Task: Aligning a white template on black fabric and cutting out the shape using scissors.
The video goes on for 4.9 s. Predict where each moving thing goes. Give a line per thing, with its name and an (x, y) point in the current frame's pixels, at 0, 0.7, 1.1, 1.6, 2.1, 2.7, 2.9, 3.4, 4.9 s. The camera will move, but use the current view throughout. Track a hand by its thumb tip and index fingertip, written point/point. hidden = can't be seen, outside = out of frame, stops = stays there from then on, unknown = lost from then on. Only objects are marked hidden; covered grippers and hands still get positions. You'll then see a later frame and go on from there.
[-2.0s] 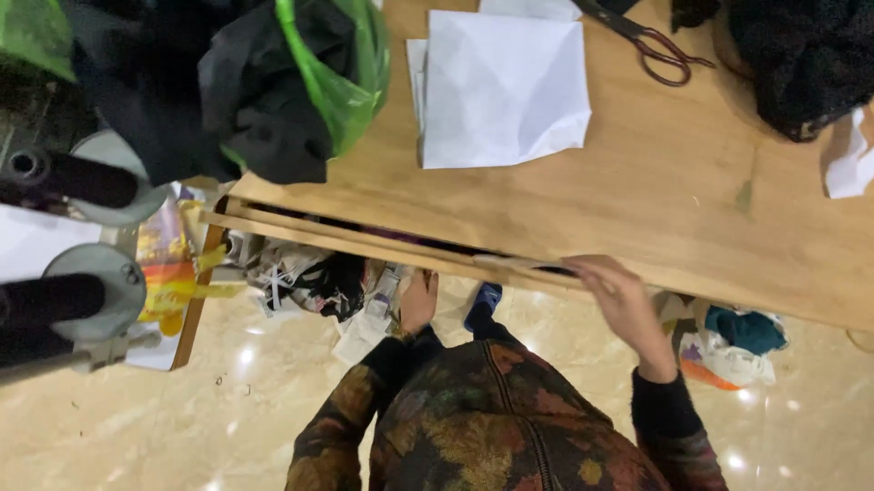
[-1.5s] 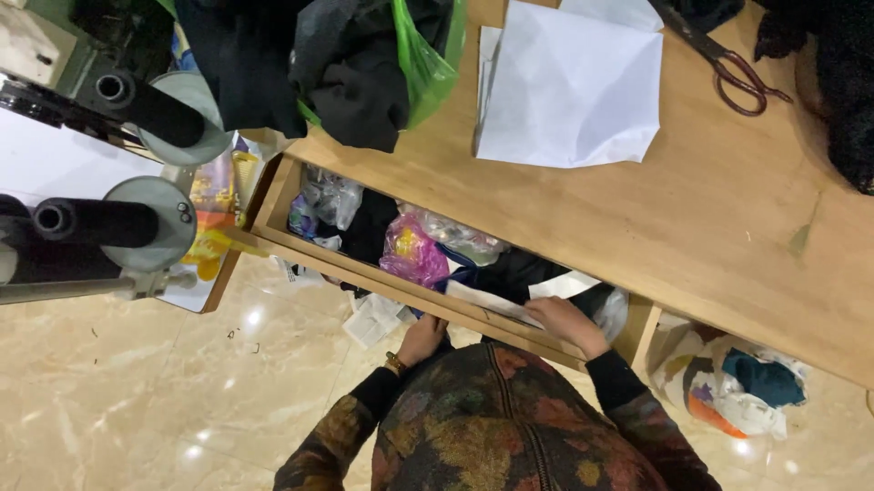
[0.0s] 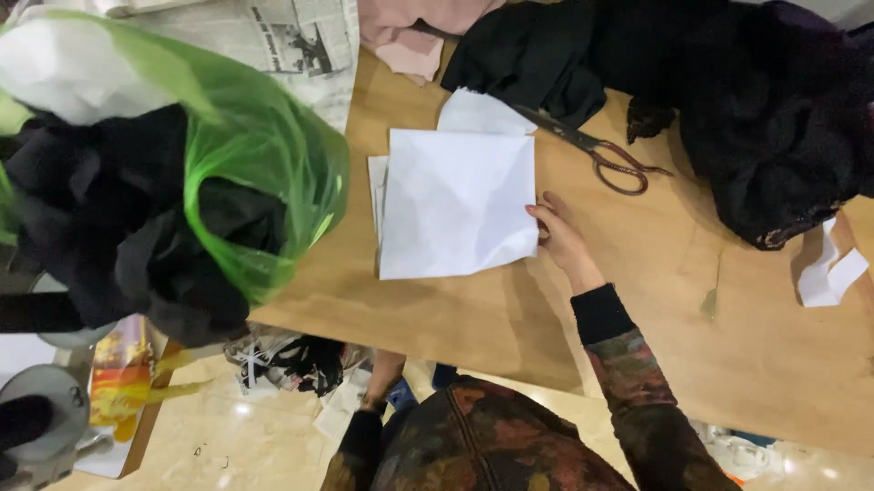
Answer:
folded white fabric sheet: (457, 202) (418, 119) (388, 24) (389, 37) stops
crumpled black cloth: (526, 61) (526, 61) (526, 61) (526, 61) (530, 62) (506, 90) (511, 116) (476, 150) (556, 64)
left hand: (409, 344)/(410, 348) (412, 349)/(411, 353) (411, 351)/(408, 355) (387, 349)/(382, 353) (397, 323)/(397, 307) (430, 305)/(430, 294) (430, 308)/(430, 299) (418, 323)/(416, 306) (183, 418)/(180, 404)
right hand: (524, 202)/(548, 190) (454, 108)/(456, 83) (434, 59)/(431, 42) (582, 141)/(599, 124) (540, 56)/(574, 44) (576, 60)/(555, 53) (573, 73)/(555, 67) (466, 180)/(473, 133) (122, 334)/(101, 292)

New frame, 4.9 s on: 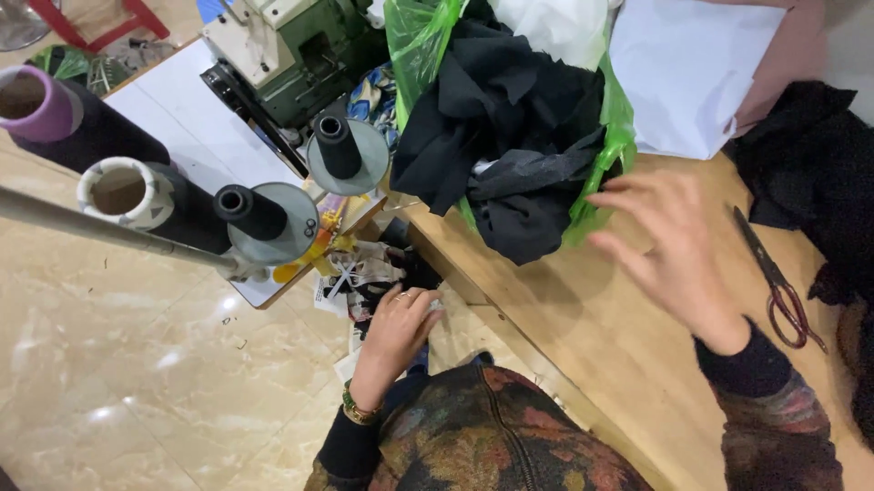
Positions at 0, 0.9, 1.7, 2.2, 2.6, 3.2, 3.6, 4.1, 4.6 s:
black fabric panel: (522, 218) (817, 219) (731, 374) (724, 370) (747, 341) (684, 311) (700, 317) stops
small black fabric scrap: hidden hidden (757, 325) (757, 325) (843, 372) outside (724, 378) (655, 339) (496, 319)
left hand: (444, 310)/(442, 296) (524, 203)/(525, 158) (698, 367)/(706, 348) (717, 395)/(732, 385) (687, 326)/(683, 326) (606, 280)/(605, 285) (740, 380)/(737, 314) (684, 340)/(682, 325) (523, 318)/(511, 313)
right hand: (584, 236)/(588, 198) outside (828, 445)/(838, 442) (776, 368)/(791, 353) outside outside (807, 368)/(798, 359) (720, 302)/(711, 310) (677, 314)/(660, 303)

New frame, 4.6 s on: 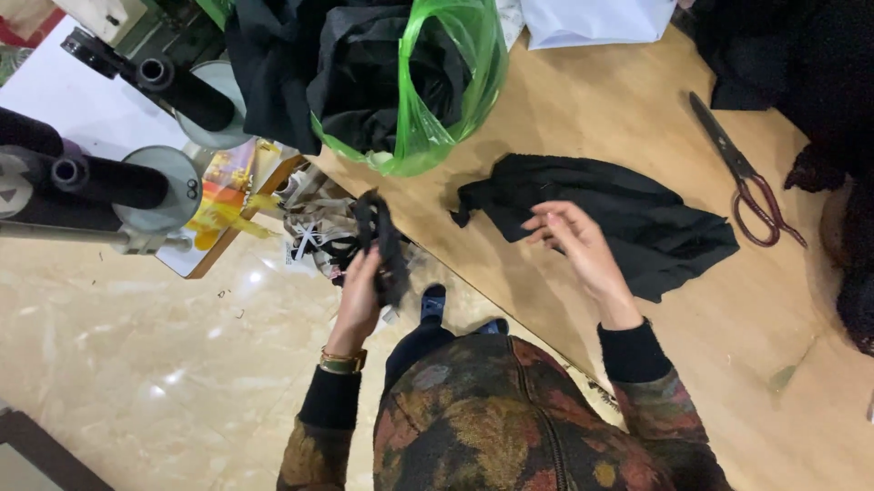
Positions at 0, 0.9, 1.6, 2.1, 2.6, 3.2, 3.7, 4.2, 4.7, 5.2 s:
black fabric panel: (608, 218) (608, 218) (608, 218) (602, 214) (679, 251) (765, 298) (734, 271) (669, 172) (671, 137) (803, 132)
small black fabric scrap: (382, 248) (490, 226) (295, 226) hidden hidden hidden hidden hidden hidden hidden
left hand: (382, 241)/(385, 239) (512, 250)/(516, 205) (315, 226)/(298, 224) (494, 249)/(490, 231) (587, 247)/(601, 240) (750, 279)/(741, 281) (682, 196)/(721, 160) (834, 53)/(866, 55) outside (663, 25)/(742, 19)
right hand: (547, 212)/(535, 203) (530, 229)/(530, 228) (608, 252)/(609, 238) (647, 279)/(668, 254) (831, 353)/(826, 355) (750, 333)/(834, 309) outside (834, 249)/(868, 219) (685, 188)/(693, 176) outside

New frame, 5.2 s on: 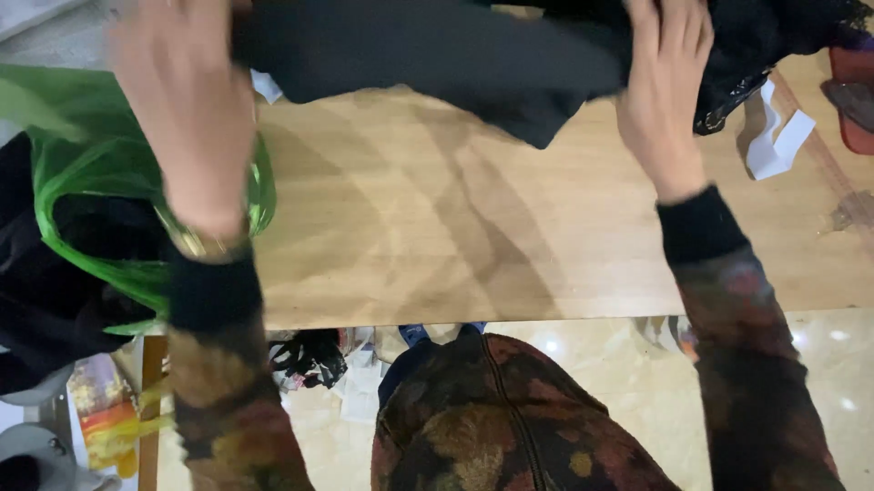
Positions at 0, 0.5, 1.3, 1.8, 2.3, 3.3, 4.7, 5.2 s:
black fabric panel: (437, 57) (459, 172) (504, 188) (518, 183) (521, 191) (459, 184) (480, 172) (491, 167)
left hand: (204, 89)/(245, 47) (323, 284)/(328, 247) (419, 301)/(407, 289) (376, 186)/(369, 186) (376, 161)/(371, 163) (441, 325)/(441, 301) (375, 249)/(349, 253) (368, 253)/(366, 260)
right hand: (651, 58)/outside (571, 222)/(549, 197) (587, 236)/(598, 193) (556, 255)/(557, 238) (447, 285)/(450, 277) (610, 197)/(621, 173) (625, 163)/(628, 150) (654, 172)/(658, 155)

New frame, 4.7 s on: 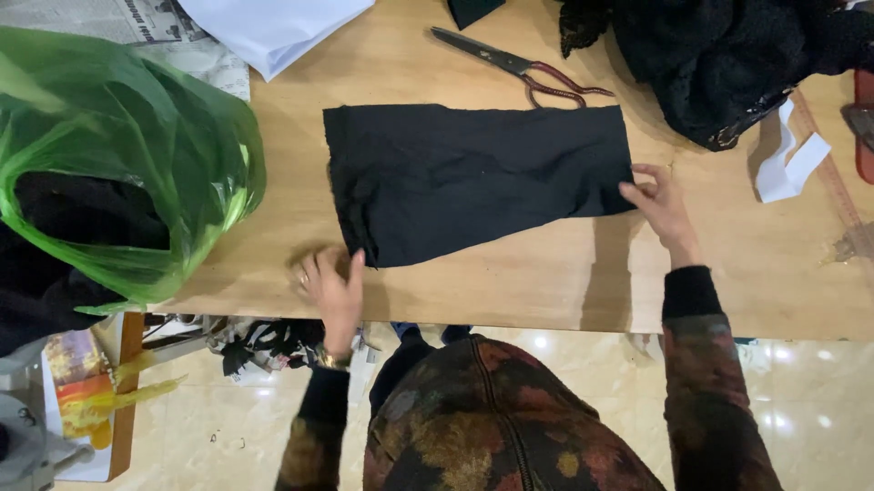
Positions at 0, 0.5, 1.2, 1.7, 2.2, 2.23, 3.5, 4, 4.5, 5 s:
black fabric panel: (478, 175) (489, 171) (491, 176) (495, 173) (491, 175) (493, 175) (506, 77) (490, 171) (489, 186) (492, 186)
left hand: (361, 247)/(334, 249) (354, 250)/(352, 257) (359, 211)/(350, 211) (342, 182)/(334, 174) (361, 206)/(350, 207) (359, 206)/(349, 207) (313, 77)/(273, 52) (352, 217)/(331, 200) (358, 236)/(347, 224) (444, 237)/(432, 201)
right hand: (628, 178)/(633, 165) (657, 191)/(663, 173) (649, 203)/(651, 187) (653, 203)/(653, 188) (660, 199)/(667, 184) (662, 199)/(669, 185) (715, 140)/(735, 134) (645, 231)/(651, 221) (653, 242)/(652, 233) (532, 251)/(543, 218)

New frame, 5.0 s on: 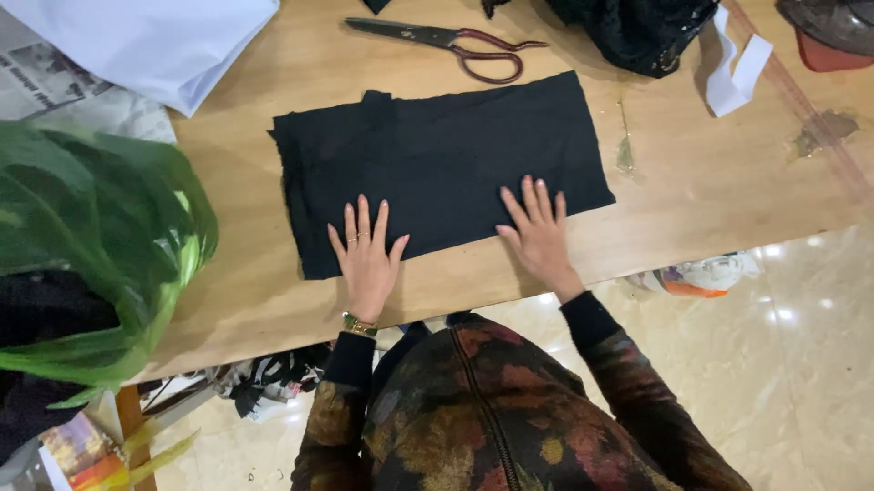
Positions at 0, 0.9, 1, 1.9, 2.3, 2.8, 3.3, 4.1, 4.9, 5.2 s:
white curved template strip: (732, 78) (744, 68) (743, 62) (618, 316) (506, 252) (483, 230) (475, 231) (563, 255) (712, 125) (712, 125)
left hand: (407, 235)/(385, 202) (321, 238)/(291, 219) (327, 235)/(304, 219) (596, 285)/(601, 247) (421, 267)/(429, 267) (394, 241)/(383, 240) (349, 244)/(344, 240) (569, 238)/(570, 228) (331, 180)/(319, 164) (341, 177)/(329, 165)
right hand: (498, 226)/(501, 191) (715, 98)/(747, 71) (721, 84)/(758, 53) (609, 292)/(610, 298) (591, 233)/(581, 229) (571, 188)/(580, 174) (590, 182)/(598, 176) (593, 255)/(587, 252) (634, 133)/(645, 115) (559, 189)/(559, 169)

